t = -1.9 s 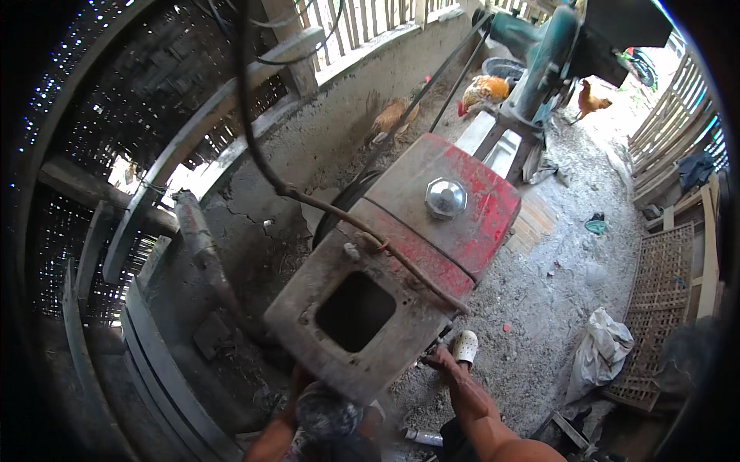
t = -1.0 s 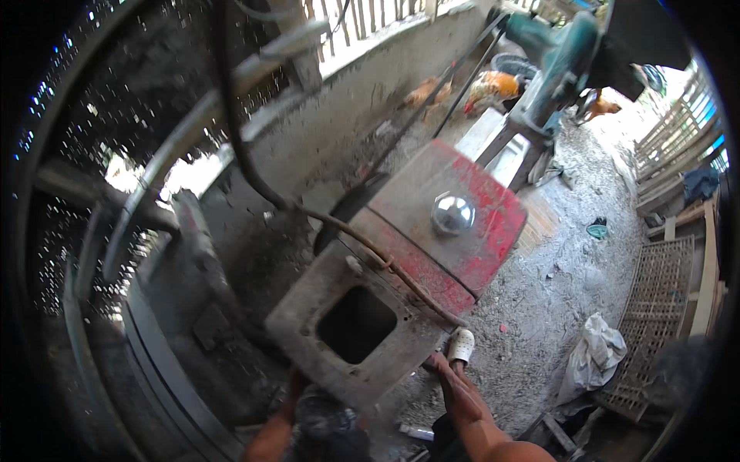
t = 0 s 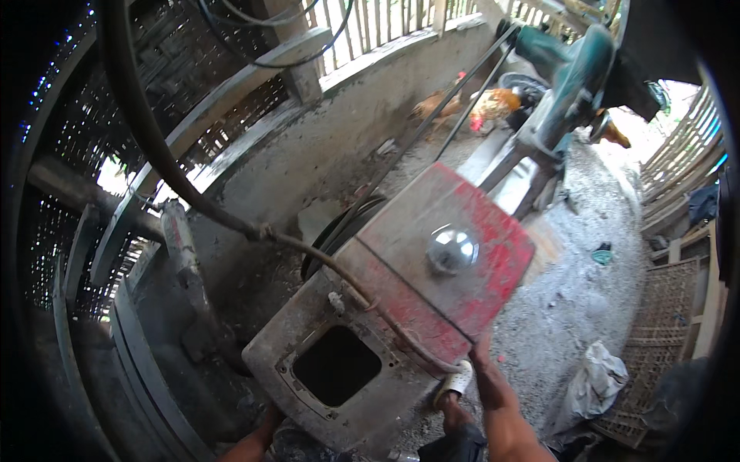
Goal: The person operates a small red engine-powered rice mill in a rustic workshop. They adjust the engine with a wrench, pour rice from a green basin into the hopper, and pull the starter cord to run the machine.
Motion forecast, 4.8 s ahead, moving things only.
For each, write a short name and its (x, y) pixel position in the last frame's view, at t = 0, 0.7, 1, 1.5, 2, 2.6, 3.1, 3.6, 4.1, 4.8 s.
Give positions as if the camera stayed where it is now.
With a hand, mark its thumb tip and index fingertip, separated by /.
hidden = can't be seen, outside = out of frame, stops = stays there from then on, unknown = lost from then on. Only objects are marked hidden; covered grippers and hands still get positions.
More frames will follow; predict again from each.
engine starter crank handle: (413, 405) (422, 407) (422, 409) (423, 413) (487, 359) (404, 409) (465, 376) hidden hidden hidden
left hand: (302, 400)/(295, 383) (299, 399)/(292, 383) (297, 399)/(290, 384) (290, 406)/(281, 393) outside outside outside outside stops
right hand: (459, 336)/(462, 332) (435, 404)/(441, 398) (443, 364)/(449, 357) (458, 387)/(460, 381) (471, 373)/(476, 369) (429, 381)/(431, 377) (476, 389)/(479, 393) (411, 367)/(414, 374) (364, 383)/(371, 380) (381, 384)/(375, 389)

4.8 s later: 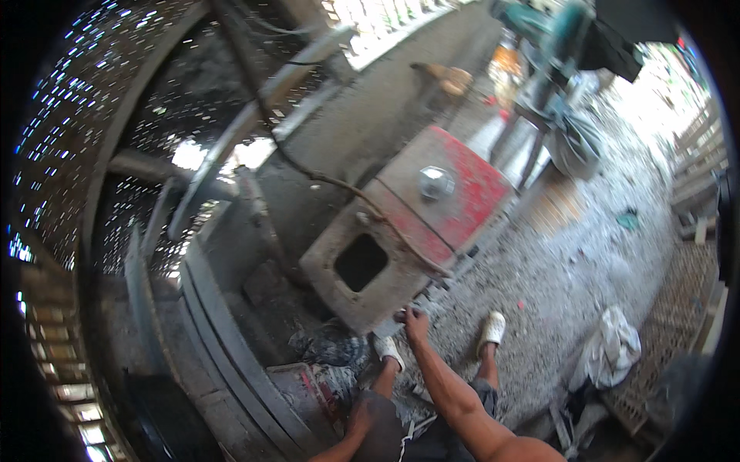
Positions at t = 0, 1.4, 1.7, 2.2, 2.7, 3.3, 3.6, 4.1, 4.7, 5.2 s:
left hand: (378, 409)/(371, 399) (374, 399)/(372, 394) (388, 383)/(379, 377) (544, 312)/(537, 301) (529, 237)/(516, 237) (548, 235)/(537, 235) (555, 243)/(545, 246) (688, 105)/(685, 97) (608, 7)/outside outside
right hand: (406, 305)/(401, 311) (450, 355)/(458, 357) (521, 392)/(520, 396) (563, 377)/(560, 379) (621, 300)/(618, 307) (640, 260)/(636, 266) (648, 270)/(645, 278) (680, 251)/(674, 258) (674, 156)/(670, 161) (670, 134)/(667, 140)

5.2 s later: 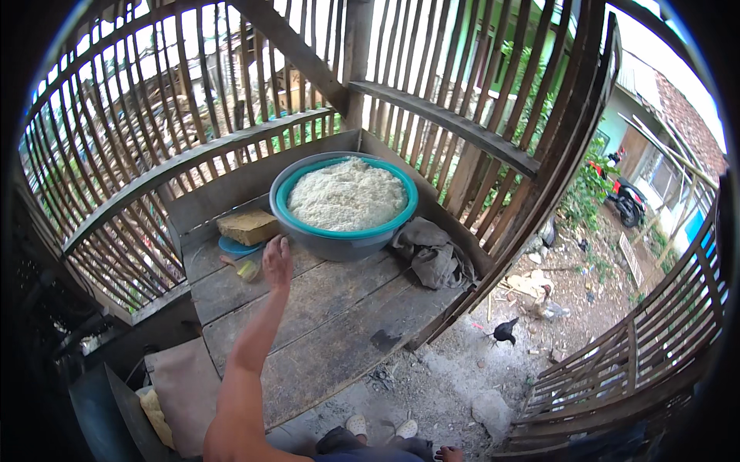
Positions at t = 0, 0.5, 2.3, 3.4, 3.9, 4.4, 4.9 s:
left hand: (286, 243)/(279, 238) (326, 227)/(298, 237) (416, 426)/(406, 427) unknown
right hand: (444, 445)/(440, 447) (443, 435)/(438, 439) outside unknown

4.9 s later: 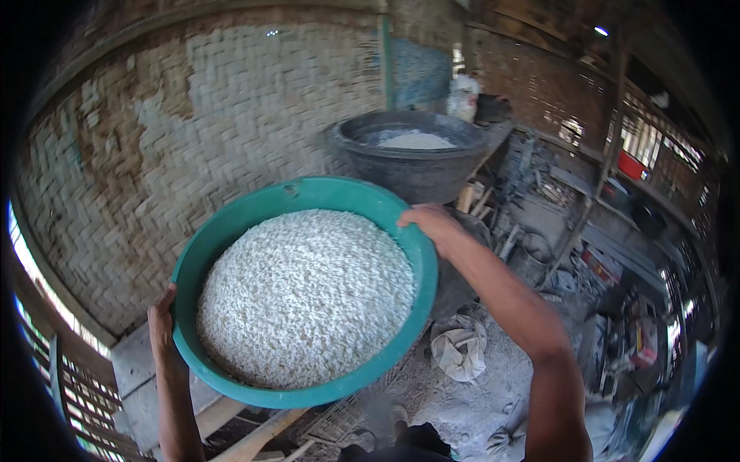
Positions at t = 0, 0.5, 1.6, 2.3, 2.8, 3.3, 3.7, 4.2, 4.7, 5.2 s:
green basin of rice: (305, 293) (336, 286) hidden hidden hidden hidden hidden hidden hidden hidden
left hand: (170, 282)/(186, 291) (190, 277)/(198, 273) unknown
right hand: (400, 219)/(395, 218) (422, 266)/(429, 257) unknown

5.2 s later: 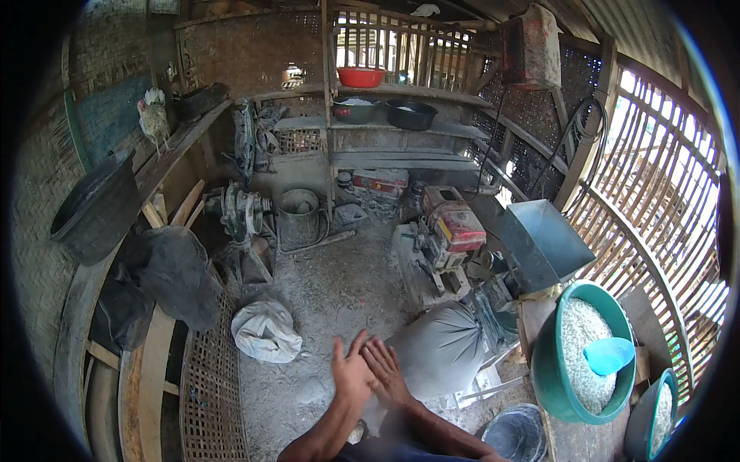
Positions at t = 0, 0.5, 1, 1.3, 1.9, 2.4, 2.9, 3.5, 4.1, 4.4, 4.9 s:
left hand: (337, 342)/(366, 332) (307, 322)/(312, 331) (314, 253)/(312, 256) (324, 213)/(324, 217) (330, 201)/(331, 206) (337, 196)/(337, 199) (343, 197)/(342, 199) (344, 185)/(340, 188) (342, 214)/(346, 220) (343, 212)/(341, 217) (424, 221)/(425, 223)
right hand: (369, 382)/(367, 356) (409, 385)/(412, 386) (392, 256)/(397, 257) (399, 182)/(410, 181) (410, 127)/(419, 118) (395, 118)/(401, 116) (385, 110)/(387, 108) (389, 243)/(395, 247) (347, 219)/(347, 222) (350, 220)/(350, 222) (427, 283)/(426, 292)

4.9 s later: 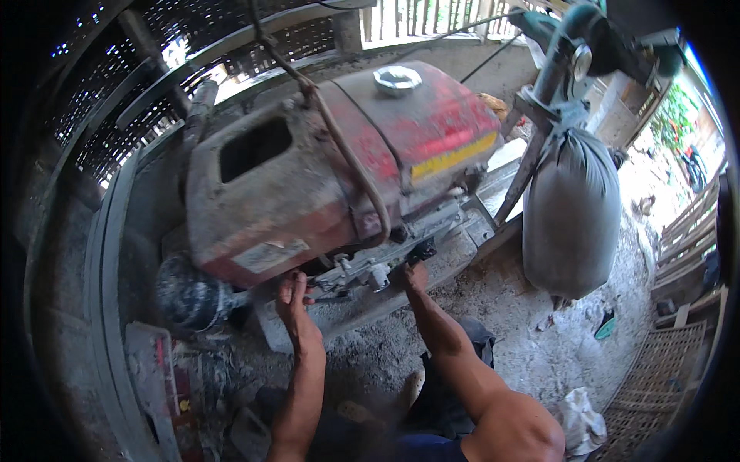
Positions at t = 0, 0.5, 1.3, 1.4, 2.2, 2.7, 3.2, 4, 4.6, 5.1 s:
metal wrench: hidden (419, 267) (361, 283) (365, 288) (361, 287) (334, 281) (343, 284) (345, 270) (343, 264) (342, 278)
left hand: (299, 277)/(301, 274) (307, 261)/(307, 265) (314, 247)/(314, 245) (315, 247)/(315, 245) (312, 251)/(313, 251) stops
right hand: (401, 262)/(413, 260) (417, 258)/(423, 259) (344, 268)/(352, 276) (352, 266)/(357, 276) (371, 280)/(362, 281) (337, 264)/(326, 267) (359, 259)/(346, 265) (348, 265)/(343, 276) (348, 260)/(344, 268) (358, 266)/(348, 274)

